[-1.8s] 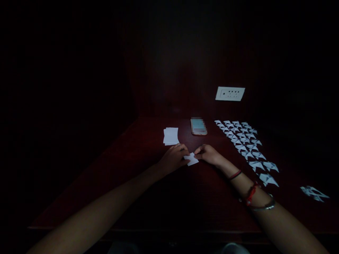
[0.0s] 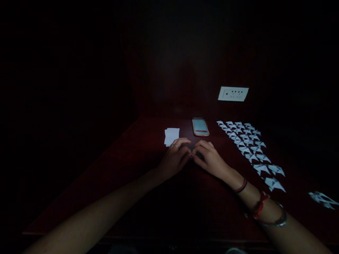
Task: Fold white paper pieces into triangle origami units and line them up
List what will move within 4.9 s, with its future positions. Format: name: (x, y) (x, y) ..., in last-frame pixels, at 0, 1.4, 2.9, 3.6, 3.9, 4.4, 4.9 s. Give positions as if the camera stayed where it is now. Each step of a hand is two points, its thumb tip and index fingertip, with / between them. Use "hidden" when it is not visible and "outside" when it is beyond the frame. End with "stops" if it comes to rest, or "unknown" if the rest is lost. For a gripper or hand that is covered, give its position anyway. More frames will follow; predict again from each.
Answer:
left hand: (189, 155)/(192, 155) (183, 150)/(185, 151) (184, 154)/(186, 156) (188, 156)/(187, 158) (186, 155)/(188, 156) stops
right hand: (195, 156)/(193, 156) (202, 155)/(201, 156) (200, 153)/(199, 154) (196, 157)/(192, 152) (196, 155)/(194, 155) (195, 157)/(193, 157) (195, 155)/(193, 154)

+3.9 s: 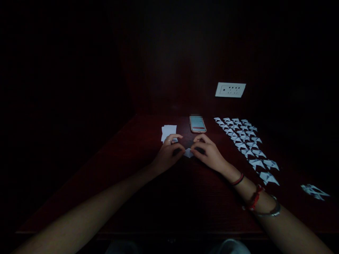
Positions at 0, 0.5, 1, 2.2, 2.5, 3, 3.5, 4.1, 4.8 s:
white paper piece: (188, 153) (187, 154) (187, 152) (187, 151) (188, 150) (189, 150) (190, 151) (192, 159) (191, 157)
left hand: (183, 151)/(185, 153) (184, 153)/(186, 153) (184, 151)/(186, 151) (184, 151)/(185, 152) (183, 151)/(184, 152) (184, 152)/(187, 153) (181, 151)/(183, 152) (186, 162)/(190, 160) (186, 162)/(187, 160)
right hand: (193, 151)/(191, 151) (192, 153)/(190, 153) (192, 152)/(190, 150) (192, 150)/(190, 151) (192, 151)/(189, 148) (190, 150)/(188, 152) (198, 145)/(195, 147) (196, 155)/(195, 154) (198, 160)/(193, 156)

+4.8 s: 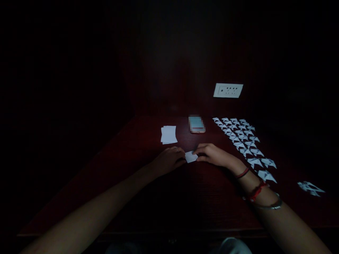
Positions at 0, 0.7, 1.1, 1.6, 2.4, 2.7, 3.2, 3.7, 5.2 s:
left hand: (186, 162)/(187, 159) (184, 160)/(189, 160) (186, 161)/(188, 161) (185, 161)/(188, 160) (185, 161)/(188, 160) (186, 162)/(188, 160) (187, 157)/(191, 148) (183, 155)/(188, 153) (177, 161)/(187, 164)
right hand: (198, 159)/(193, 156) (198, 146)/(198, 149) (200, 148)/(196, 146) (195, 153)/(190, 151) (195, 154)/(190, 151) (195, 154)/(190, 152) (194, 153)/(191, 151) (195, 153)/(193, 151) (206, 146)/(202, 148)

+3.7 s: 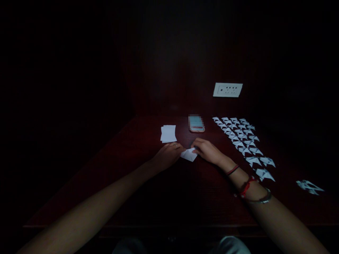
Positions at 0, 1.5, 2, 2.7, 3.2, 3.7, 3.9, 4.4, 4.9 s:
left hand: (182, 154)/(187, 152) (176, 160)/(185, 162) (184, 160)/(187, 157) (185, 161)/(188, 142) (185, 157)/(187, 139) (186, 158)/(189, 141) stops
right hand: (194, 151)/(192, 150) (205, 145)/(201, 147) (198, 151)/(196, 146) (194, 151)/(193, 143) (192, 151)/(191, 150) (196, 149)/(194, 147) (196, 148)/(195, 148) (196, 147)/(195, 145) (196, 150)/(192, 148)

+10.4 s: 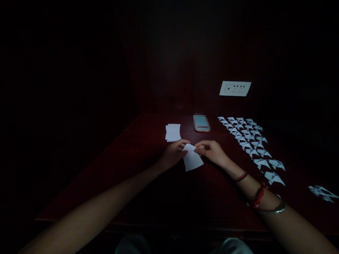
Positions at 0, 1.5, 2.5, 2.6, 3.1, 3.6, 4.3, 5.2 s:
white paper piece: (192, 158) (196, 158) (195, 160) (196, 159) (196, 154) (197, 155) (194, 149) (190, 147)
left hand: (187, 152)/(191, 144) (191, 151)/(190, 150) (190, 150)/(191, 153) (190, 151)/(191, 153) (188, 149)/(188, 152) (188, 150)/(188, 153) (188, 155)/(189, 153) (189, 156)/(188, 149)
right hand: (197, 150)/(194, 149) (194, 151)/(193, 150) (194, 150)/(193, 150) (194, 150)/(193, 149) (199, 150)/(197, 146) (206, 145)/(203, 146) (201, 149)/(202, 139) (199, 149)/(197, 140)

